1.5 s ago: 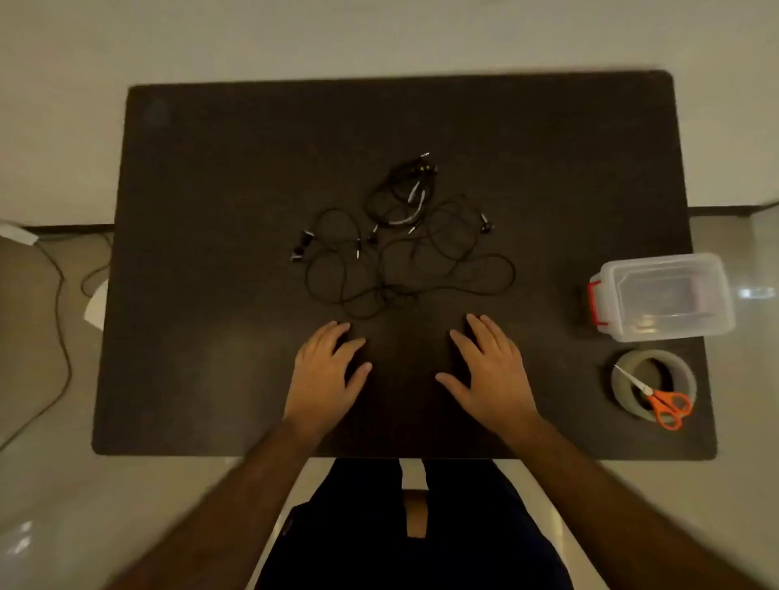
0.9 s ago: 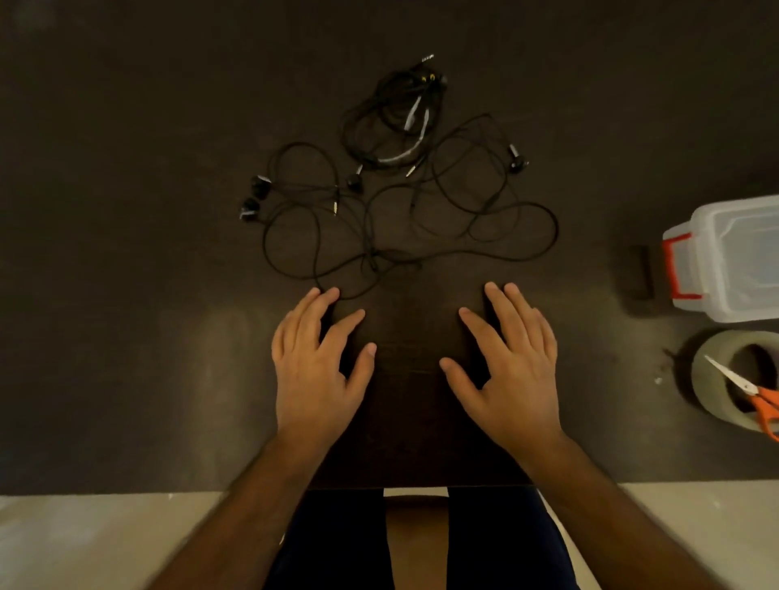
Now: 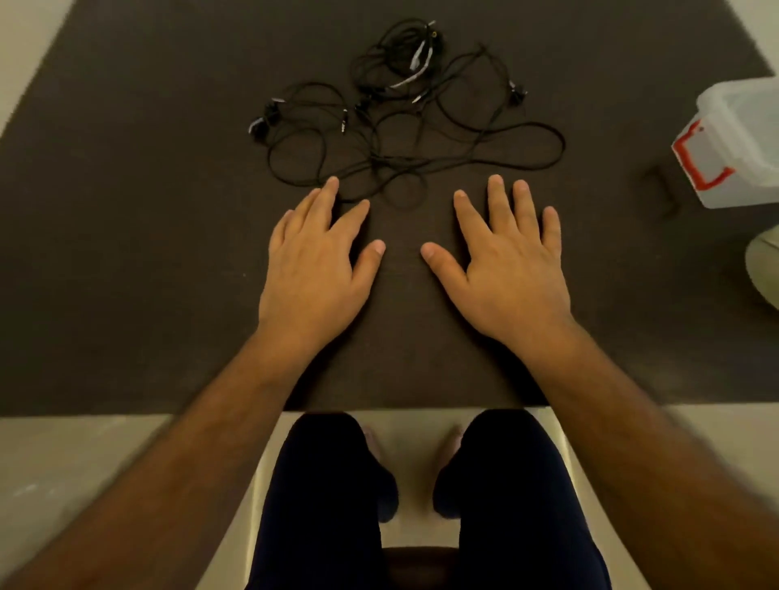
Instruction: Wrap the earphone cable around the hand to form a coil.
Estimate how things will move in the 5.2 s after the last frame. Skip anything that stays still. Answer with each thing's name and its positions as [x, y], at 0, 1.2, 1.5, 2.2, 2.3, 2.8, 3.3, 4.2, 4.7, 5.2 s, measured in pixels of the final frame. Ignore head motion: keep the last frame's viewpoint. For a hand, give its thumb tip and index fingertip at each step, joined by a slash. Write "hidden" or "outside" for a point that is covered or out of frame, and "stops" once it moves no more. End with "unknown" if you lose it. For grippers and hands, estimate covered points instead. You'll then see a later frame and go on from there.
black wired earphones: [326, 148] [326, 148] [389, 156] [382, 42] outside hidden hidden hidden hidden hidden
left hand: [374, 237]/[358, 194] [399, 162]/[397, 126] [391, 163]/[390, 150] outside outside unknown
right hand: [430, 241]/[464, 187] [489, 170]/[490, 137] [426, 171]/[425, 130] [381, 23]/outside outside unknown

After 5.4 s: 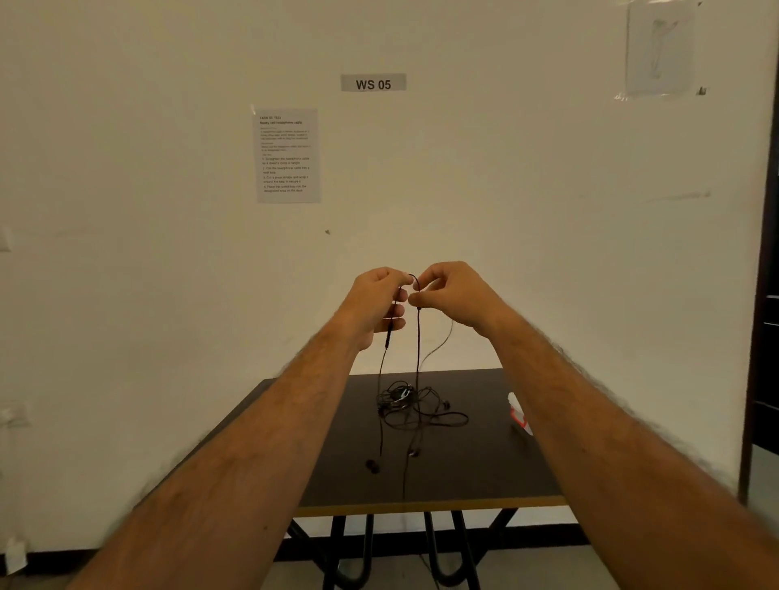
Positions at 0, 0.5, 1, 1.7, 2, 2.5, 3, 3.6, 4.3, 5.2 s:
black wired earphones: [414, 310] [425, 327] [413, 283] [418, 288] [416, 300] [418, 276] [417, 303] [421, 322] [433, 313] [425, 301]
left hand: [406, 278]/[413, 282] [427, 309]/[428, 313] [390, 280]/[395, 290] [408, 291]/[400, 309] [428, 305]/[415, 315] [394, 293]/[392, 310] [427, 297]/[418, 315] [416, 312]/[418, 332] [424, 308]/[425, 331] [413, 309]/[417, 330]
right hand: [410, 297]/[415, 292] [422, 282]/[419, 280] [415, 317]/[415, 307] [442, 310]/[447, 308] [421, 311]/[411, 304] [447, 288]/[447, 286] [417, 322]/[410, 306] [435, 317]/[432, 302] [435, 308]/[431, 298] [439, 297]/[439, 299]

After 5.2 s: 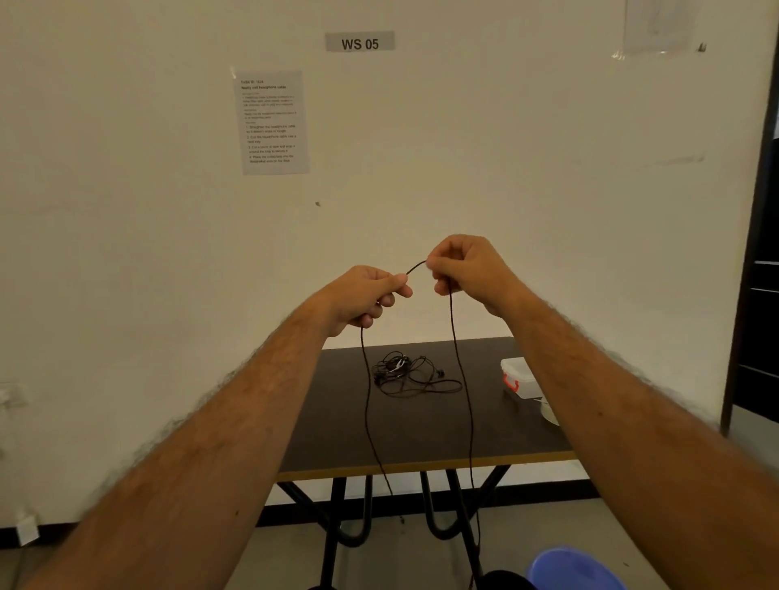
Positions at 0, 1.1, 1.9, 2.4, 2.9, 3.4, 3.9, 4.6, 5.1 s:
black wired earphones: [416, 266] [427, 243] [438, 258] [430, 267] [431, 275] [425, 346] [426, 413] [392, 496] [404, 466]
left hand: [405, 275]/[409, 296] [411, 257]/[421, 279] [406, 269]/[409, 292] [394, 282]/[425, 317] [396, 306]/[450, 337] [398, 332]/[457, 360] [399, 372]/[459, 409] [351, 378]/[401, 401] [394, 398]/[425, 428]
right hand: [430, 262]/[430, 265] [443, 242]/[434, 244] [446, 267]/[435, 255] [428, 266]/[429, 269] [431, 269]/[430, 272] [431, 297]/[430, 301] [416, 380]/[418, 383] [409, 539]/[397, 545] [409, 469]/[398, 472]

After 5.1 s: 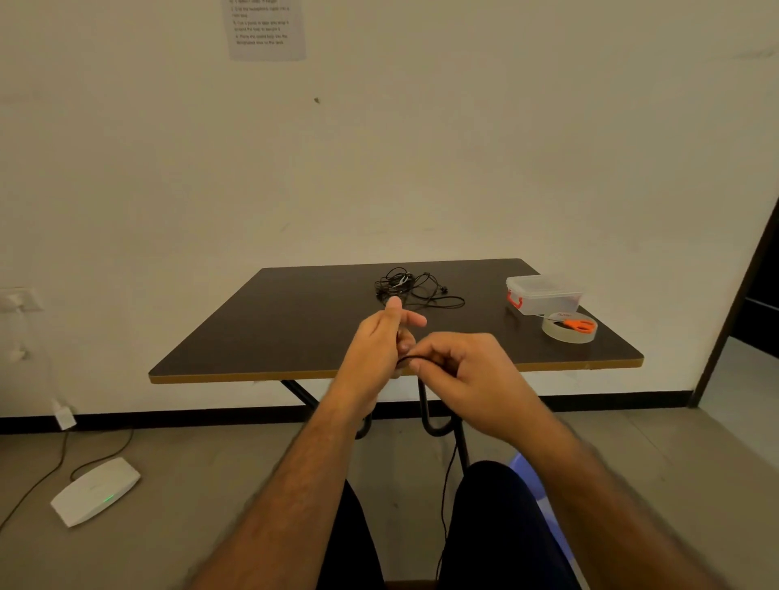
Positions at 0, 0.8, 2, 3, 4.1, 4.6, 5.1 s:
black wired earphones: [404, 359] [419, 339] [400, 347] [420, 321] [419, 327] [428, 322] [414, 310]
left hand: [396, 295]/[426, 326] [420, 305]/[421, 351] [394, 272]/[420, 288] [436, 279]/[430, 311] [419, 285]/[439, 335] [414, 272]/[435, 330] [403, 255]/[425, 298]
right hand: [409, 361]/[398, 363] [432, 322]/[421, 319] [418, 378]/[404, 378] [435, 317]/[425, 317] [440, 318]/[422, 320] [442, 301]/[436, 295] [423, 350]/[408, 359]

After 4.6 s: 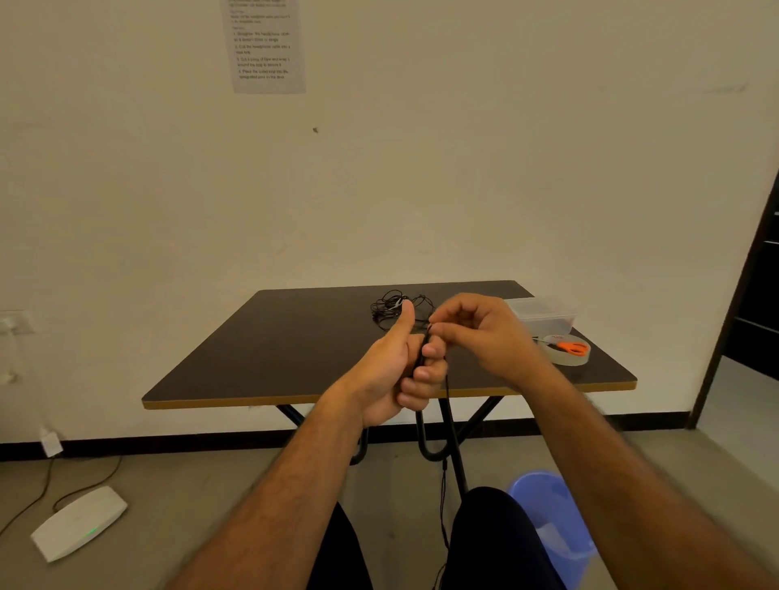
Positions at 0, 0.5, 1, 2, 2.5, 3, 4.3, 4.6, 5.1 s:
black wired earphones: [422, 348] [408, 335] [413, 345] [390, 305] [389, 295] [418, 324] [423, 312] [409, 302] [405, 334]
left hand: [408, 299]/[428, 356] [397, 283]/[419, 325] [422, 310]/[423, 339] [384, 258]/[398, 288] [381, 238]/[396, 275] [425, 278]/[429, 326] [426, 262]/[434, 290] [404, 255]/[419, 282] [409, 291]/[420, 322]
right hand: [435, 327]/[430, 321] [418, 375]/[402, 384] [411, 376]/[403, 380] [392, 369]/[381, 380] [404, 351]/[390, 343] [441, 296]/[425, 292] [421, 332]/[418, 352] [405, 362]/[394, 368] [420, 342]/[416, 352]

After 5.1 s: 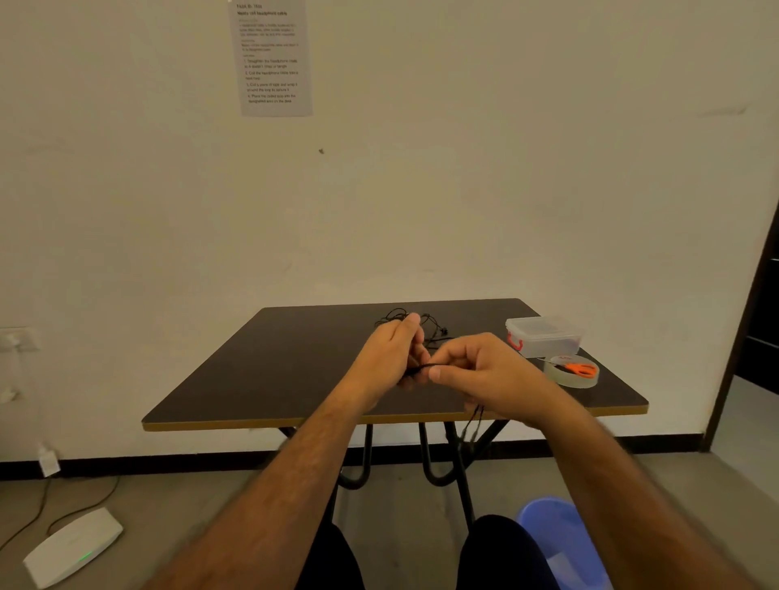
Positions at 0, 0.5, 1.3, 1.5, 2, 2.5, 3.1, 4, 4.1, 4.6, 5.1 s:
black wired earphones: [411, 359] [441, 354] [417, 331] [410, 330] [404, 337] [397, 358] [398, 371] [391, 379] [392, 380] [404, 383] [417, 385]
left hand: [415, 314]/[426, 346] [454, 313]/[450, 362] [411, 272]/[427, 311] [397, 274]/[420, 313] [388, 289]/[413, 322] [420, 307]/[409, 344] [393, 313]/[400, 362] [385, 349]/[391, 365] [386, 351]/[390, 366] [394, 371]/[392, 374] [438, 399]/[409, 372]
right hand: [427, 368]/[423, 378] [449, 327]/[449, 324] [424, 352]/[412, 347] [433, 352]/[421, 333] [408, 353]/[430, 318] [436, 326]/[412, 336] [414, 354]/[406, 363] [402, 370]/[402, 374] [404, 369]/[403, 372] [411, 369]/[419, 374] [417, 374]/[419, 377]

